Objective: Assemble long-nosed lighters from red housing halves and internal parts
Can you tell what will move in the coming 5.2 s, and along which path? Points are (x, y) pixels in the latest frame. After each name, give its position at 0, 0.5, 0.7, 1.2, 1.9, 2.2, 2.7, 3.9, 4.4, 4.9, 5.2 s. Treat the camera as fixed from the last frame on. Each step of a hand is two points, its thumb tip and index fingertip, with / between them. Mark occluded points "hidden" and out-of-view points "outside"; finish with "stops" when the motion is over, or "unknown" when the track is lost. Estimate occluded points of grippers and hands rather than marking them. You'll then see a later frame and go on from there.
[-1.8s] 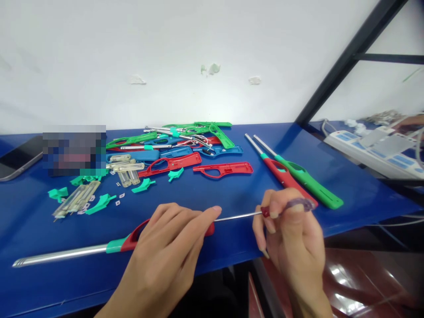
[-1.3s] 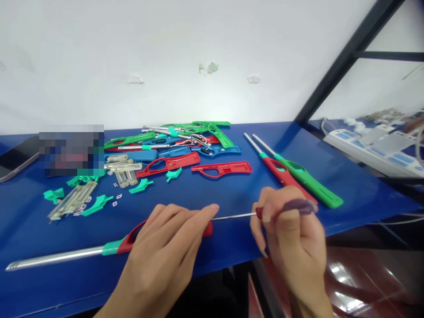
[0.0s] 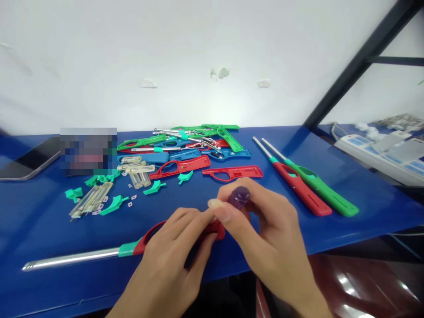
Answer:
purple-handled screwdriver: (236, 201) (227, 209) (217, 213) (225, 212) (221, 212) (227, 213) (225, 212) (232, 211) (224, 223) (225, 216) (220, 229)
left hand: (210, 231)/(224, 218) (214, 232)/(224, 232) (215, 234)/(227, 227) (214, 233)/(227, 224) (214, 233)/(227, 225) (214, 231)/(227, 223) (215, 232)/(226, 223) (213, 233)/(227, 215) (213, 231)/(227, 217) stops
right hand: (207, 203)/(221, 221) (209, 203)/(204, 173) (219, 215)/(201, 180) (242, 199)/(218, 186) (238, 205)/(211, 193) (239, 202)/(223, 201) (229, 204)/(222, 200) (234, 209)/(228, 197) (236, 218)/(210, 203) (237, 205)/(222, 193) (230, 219)/(215, 205)

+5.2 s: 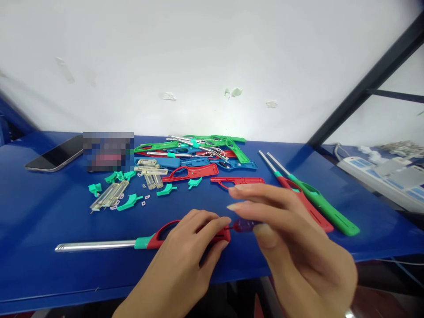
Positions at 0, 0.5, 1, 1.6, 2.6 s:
purple-handled screwdriver: (238, 226) (241, 221) (270, 196) (268, 197) (240, 205)
left hand: (222, 235)/(236, 224) (222, 235)/(236, 221) (216, 232)/(225, 233) (215, 231)/(219, 239) (154, 249)/(164, 224)
right hand: (244, 221)/(236, 205) (243, 218)/(236, 201) (277, 185)/(282, 186) (274, 188)/(279, 190) (203, 260)/(194, 237)

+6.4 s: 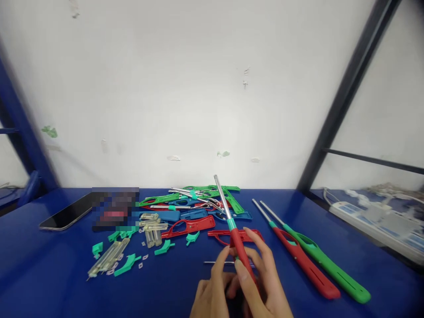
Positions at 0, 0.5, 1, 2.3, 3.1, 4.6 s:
red long-nosed lighter: (237, 240) (275, 245) (280, 242) stops
red housing half: (229, 235) (229, 235) (229, 235) (188, 305) (195, 301) (184, 301)
metal nozzle tube with teal collar and wires: (171, 208) (171, 208) (171, 208) (171, 208) (180, 204) hidden
right hand: (241, 253)/(247, 231) (278, 257)/(272, 248) (260, 242)/(244, 223) (207, 313)/(191, 282) (222, 285)/(218, 280) (198, 299)/(190, 301)

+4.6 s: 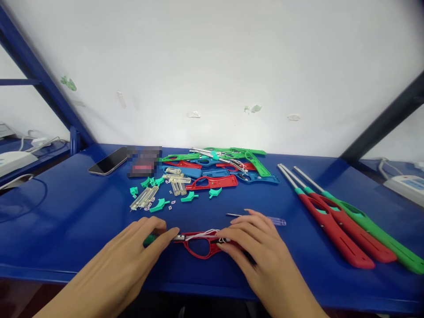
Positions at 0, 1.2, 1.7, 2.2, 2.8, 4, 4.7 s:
metal nozzle tube with teal collar and wires: hidden (148, 248) (150, 251) (150, 249) (147, 242) (163, 243) (163, 244)
right hand: (222, 240)/(214, 240) (225, 244)/(215, 241) (226, 242)/(217, 240) (227, 242)/(217, 240) (223, 246)/(213, 242) (223, 244)/(211, 240) (231, 244)/(221, 241)

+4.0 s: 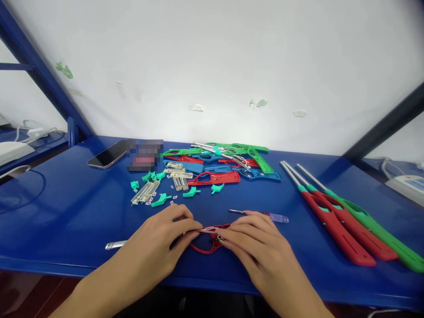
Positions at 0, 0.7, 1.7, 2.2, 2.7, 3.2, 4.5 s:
metal nozzle tube with teal collar and wires: (166, 238) (166, 240) (166, 238) (167, 240) (169, 237) (170, 237) (176, 241)
left hand: (196, 228)/(206, 232) (194, 227)/(204, 234) (190, 229)/(201, 233) (193, 230)/(203, 234) (188, 236)/(202, 237) (185, 240)/(202, 239) (190, 250)/(205, 250)
right hand: (226, 240)/(214, 236) (234, 240)/(224, 238) (228, 248)/(225, 248) (224, 249)/(209, 231) (225, 251)/(209, 237) (223, 251)/(208, 237) (237, 250)/(209, 238)

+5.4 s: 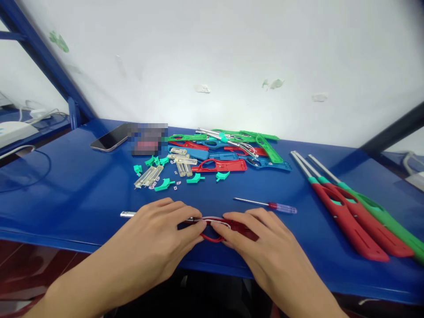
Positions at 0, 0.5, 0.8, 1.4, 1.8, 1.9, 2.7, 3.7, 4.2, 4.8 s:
left hand: (198, 230)/(210, 230) (198, 232)/(209, 233) (201, 230)/(208, 233) (198, 229)/(210, 231) (197, 231)/(207, 233) (197, 232)/(206, 234) (194, 228)/(211, 228) (188, 229)/(212, 227) (188, 230)/(211, 228) (194, 226)/(206, 229)

